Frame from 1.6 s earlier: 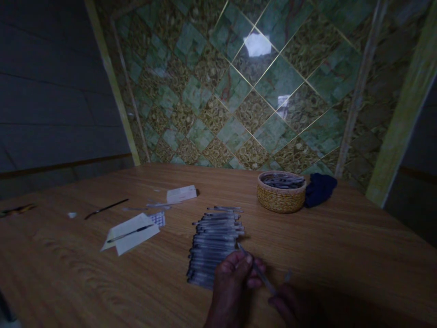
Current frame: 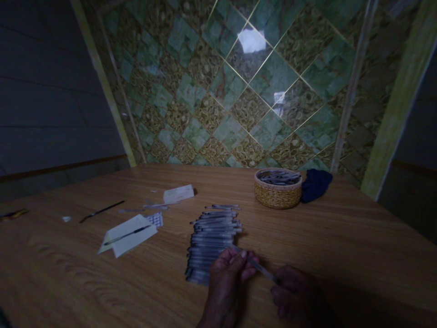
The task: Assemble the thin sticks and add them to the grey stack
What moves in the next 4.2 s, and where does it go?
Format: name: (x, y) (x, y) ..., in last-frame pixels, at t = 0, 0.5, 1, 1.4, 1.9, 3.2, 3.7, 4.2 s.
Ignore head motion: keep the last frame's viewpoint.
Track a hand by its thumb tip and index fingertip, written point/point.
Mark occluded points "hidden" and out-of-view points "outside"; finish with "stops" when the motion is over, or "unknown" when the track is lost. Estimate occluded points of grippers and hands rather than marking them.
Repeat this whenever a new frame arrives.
translucent pen barrel: (254, 263) (254, 263) (253, 262) (254, 263) (253, 263) (231, 250) (291, 280) (291, 280)
left hand: (248, 251)/(243, 257) (248, 251)/(243, 257) (249, 251)/(242, 259) (249, 251)/(242, 259) (246, 251)/(240, 257) (226, 239)/(224, 240) (277, 274)/(275, 265) (219, 288)/(224, 290)
right hand: (269, 282)/(275, 290) (269, 279)/(276, 290) (270, 281)/(276, 289) (270, 284)/(279, 290) (271, 282)/(279, 292) (304, 274)/(304, 269) (302, 277)/(304, 284) (302, 270)/(302, 283)

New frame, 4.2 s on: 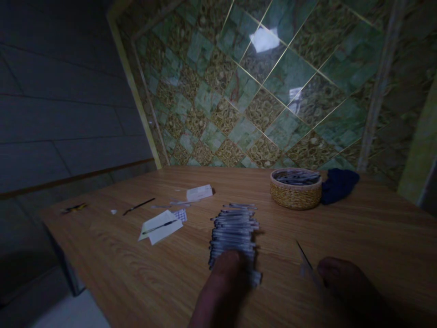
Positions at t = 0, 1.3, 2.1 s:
grey translucent pen: (239, 272) (281, 280) (314, 301)
left hand: (239, 276)/(244, 279) (276, 286)/(284, 292) (317, 304)/(318, 311)
right hand: (322, 269)/(323, 282) (296, 274)/(303, 293) unknown

